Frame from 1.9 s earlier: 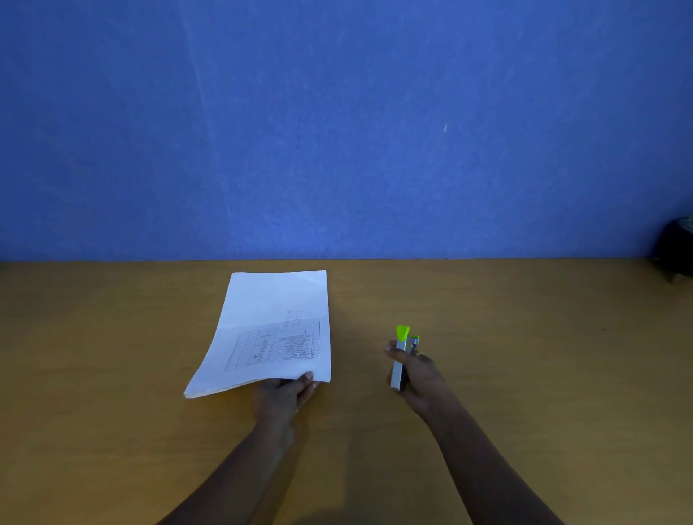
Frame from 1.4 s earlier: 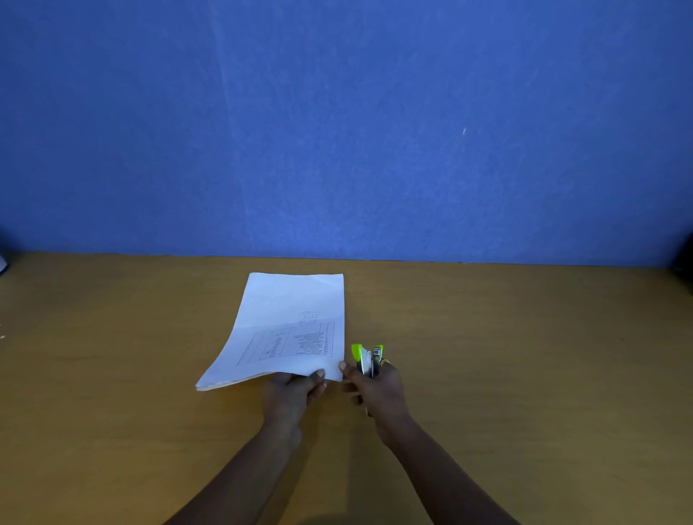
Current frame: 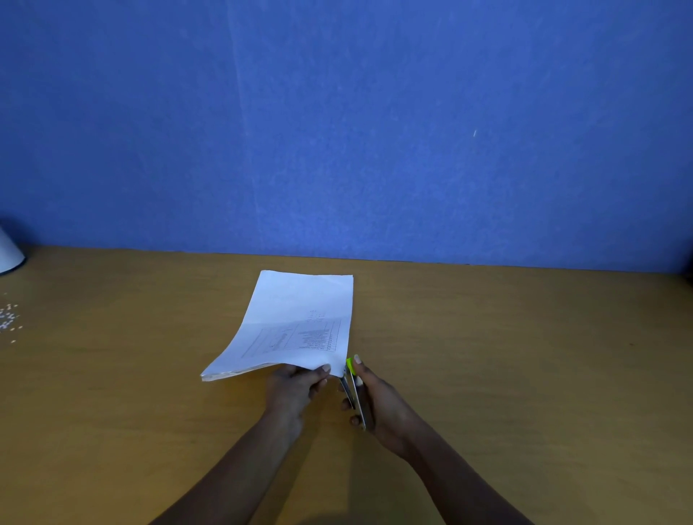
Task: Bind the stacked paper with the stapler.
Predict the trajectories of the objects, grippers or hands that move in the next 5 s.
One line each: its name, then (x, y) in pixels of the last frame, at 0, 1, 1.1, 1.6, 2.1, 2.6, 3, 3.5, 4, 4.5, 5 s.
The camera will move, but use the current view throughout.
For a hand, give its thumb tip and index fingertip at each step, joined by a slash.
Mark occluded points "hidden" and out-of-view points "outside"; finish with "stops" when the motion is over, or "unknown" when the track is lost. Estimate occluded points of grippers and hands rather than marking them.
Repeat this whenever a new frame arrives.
left hand: (331, 370)/(323, 357) (331, 374)/(324, 365) (331, 374)/(325, 365) (333, 373)/(326, 366) (333, 372)/(328, 364) (333, 374)/(327, 366) (335, 373)/(328, 364) (340, 351)/(340, 350) (350, 359)/(345, 354) (350, 357)/(343, 350) (346, 354)/(343, 350)
right hand: (349, 355)/(333, 377) (334, 356)/(327, 377) stops

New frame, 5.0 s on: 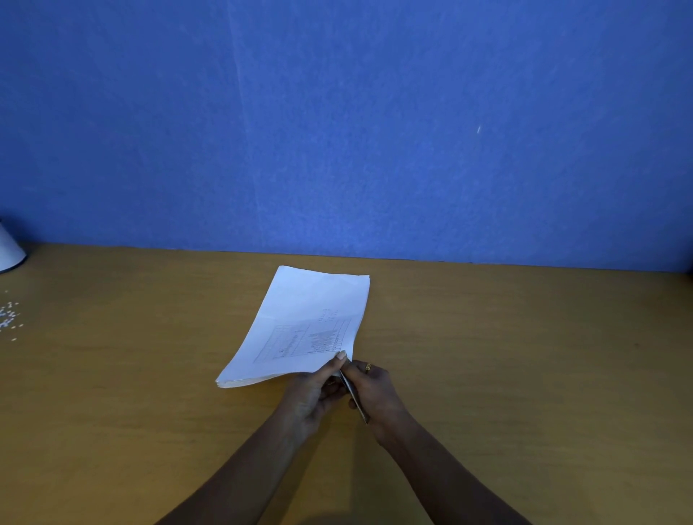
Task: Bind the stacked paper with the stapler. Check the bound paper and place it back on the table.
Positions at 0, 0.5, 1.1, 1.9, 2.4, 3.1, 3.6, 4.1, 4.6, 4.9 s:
stack of white printed paper: (304, 324) (303, 322) (298, 320) (300, 316) (300, 315) (298, 270) (319, 317) (313, 337) (328, 344) (325, 345)
green-tipped metal stapler: (354, 393) (356, 393) (384, 385) (441, 349) (443, 352) (445, 358) stops
left hand: (347, 354)/(344, 350) (332, 355)/(331, 349) (327, 365)/(314, 349) (323, 367)/(315, 357) (320, 365)/(310, 351) (301, 267)/(288, 274) (310, 204)/(319, 201) (342, 211)/(340, 179) (363, 208)/(350, 181) (359, 206)/(343, 185)
right hand: (334, 352)/(333, 376) (346, 350)/(329, 375) (376, 345)/(373, 374) (436, 350)/(446, 343) (437, 350)/(448, 346) (352, 281)/(339, 277) (331, 231)/(336, 183) (370, 212)/(369, 221) (365, 209)/(378, 215) (378, 207)/(380, 215)

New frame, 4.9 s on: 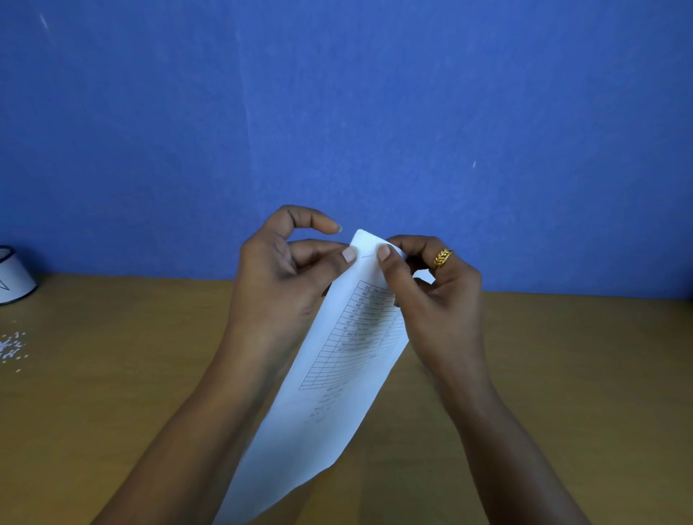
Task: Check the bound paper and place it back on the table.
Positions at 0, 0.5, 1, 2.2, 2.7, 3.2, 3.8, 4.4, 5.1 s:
stack of white printed paper: (327, 381) (331, 387) (362, 378) (337, 363) (334, 372) (356, 348) (309, 312) (320, 339) (348, 339)
left hand: (359, 246)/(344, 228) (359, 247)/(344, 232) (347, 240)/(342, 225) (348, 233)/(322, 203) (344, 232)/(322, 204) (367, 259)/(361, 237) (278, 242)/(301, 259) (250, 218)/(271, 224) (295, 356)/(295, 340)
right hand: (378, 245)/(379, 254) (374, 248)/(380, 251) (354, 261)/(356, 242) (365, 250)/(348, 253) (367, 248)/(345, 255) (356, 245)/(338, 240) (343, 286)/(334, 255) (386, 326)/(369, 325) (411, 340)/(401, 336)

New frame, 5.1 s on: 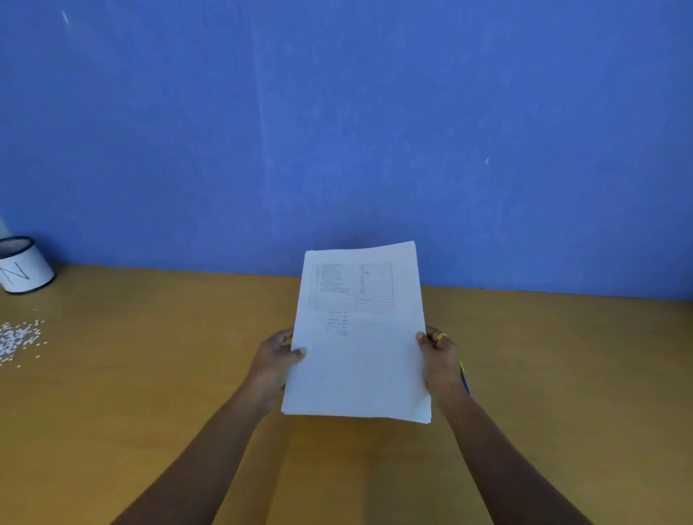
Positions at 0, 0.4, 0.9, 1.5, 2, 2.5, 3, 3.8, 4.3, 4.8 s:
stack of white printed paper: (357, 333) (350, 345) (356, 352) (358, 349) stops
green-tipped metal stapler: (465, 380) (465, 380) (465, 380) (465, 380) (465, 380) (465, 380) (450, 374) (441, 343) (445, 352) (445, 352)
left hand: (305, 349)/(305, 333) (299, 355)/(298, 331) (311, 387)/(311, 359) (324, 385)/(307, 352) (335, 407)/(311, 359) (333, 408)/(312, 359) (334, 407)/(313, 359) (332, 408)/(311, 359) (334, 407)/(311, 357) (293, 395)/(276, 362)
right hand: (420, 336)/(410, 332) (409, 364)/(399, 350) (410, 377)/(414, 375) (399, 371)/(412, 355) (382, 380)/(399, 358) (383, 381)/(399, 359) (449, 388)/(452, 359) (447, 351)/(442, 344) (414, 361)/(421, 347) (378, 357)/(388, 343)

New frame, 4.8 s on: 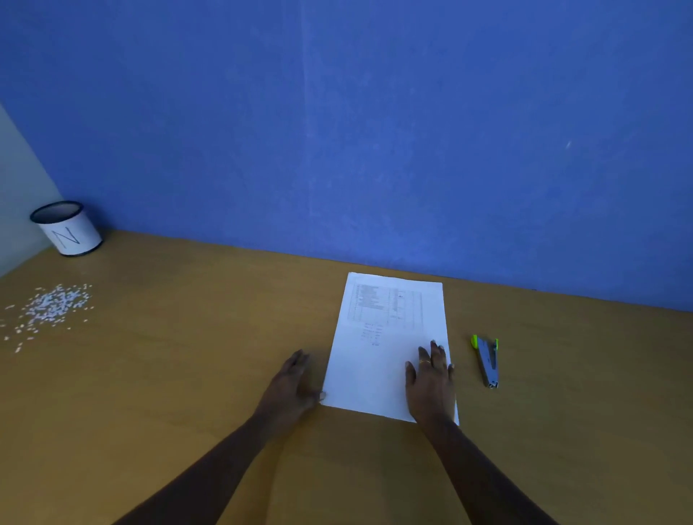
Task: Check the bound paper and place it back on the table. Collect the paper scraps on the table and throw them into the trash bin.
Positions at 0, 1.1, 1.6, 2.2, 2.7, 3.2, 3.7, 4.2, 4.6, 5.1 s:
pile of white paper scraps: (52, 306) (52, 306) (52, 306) (29, 307) (12, 299) stops
pinch of white paper scraps: hidden hidden hidden hidden (62, 305) (49, 251) (63, 210) (57, 209) hidden hidden
left hand: (321, 387)/(306, 350) outside outside outside outside outside outside outside outside outside
right hand: (413, 358)/(425, 343) (98, 317)/(131, 297) (42, 312)/(74, 287) (50, 314)/(57, 305) (64, 304)/(64, 302) (42, 251)/(53, 252) (68, 205)/(66, 206) (62, 205)/(58, 206) (52, 257)/(48, 255) (18, 307)/(35, 285)

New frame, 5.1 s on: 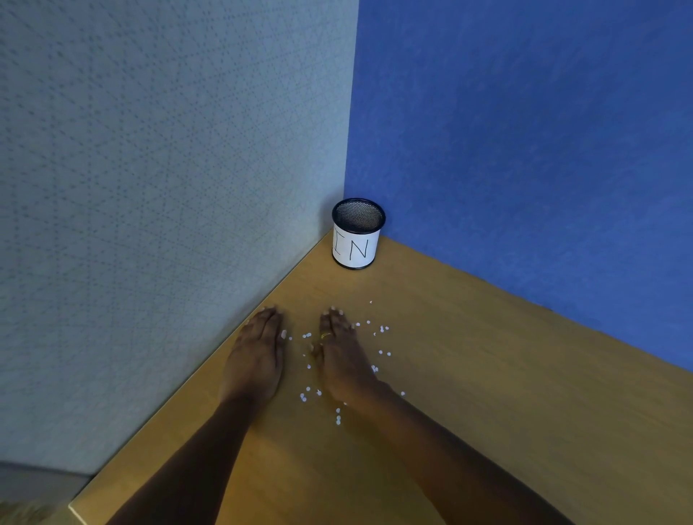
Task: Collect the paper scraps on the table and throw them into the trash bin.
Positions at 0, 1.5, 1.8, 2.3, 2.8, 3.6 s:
pinch of white paper scraps: hidden (341, 341) (346, 329) (368, 215) (363, 220) hidden
right hand: (316, 339)/(325, 308) (351, 336)/(341, 334) (343, 332)/(344, 325) (365, 218)/(367, 214) (375, 211)/(369, 207) (370, 219)/(366, 215)

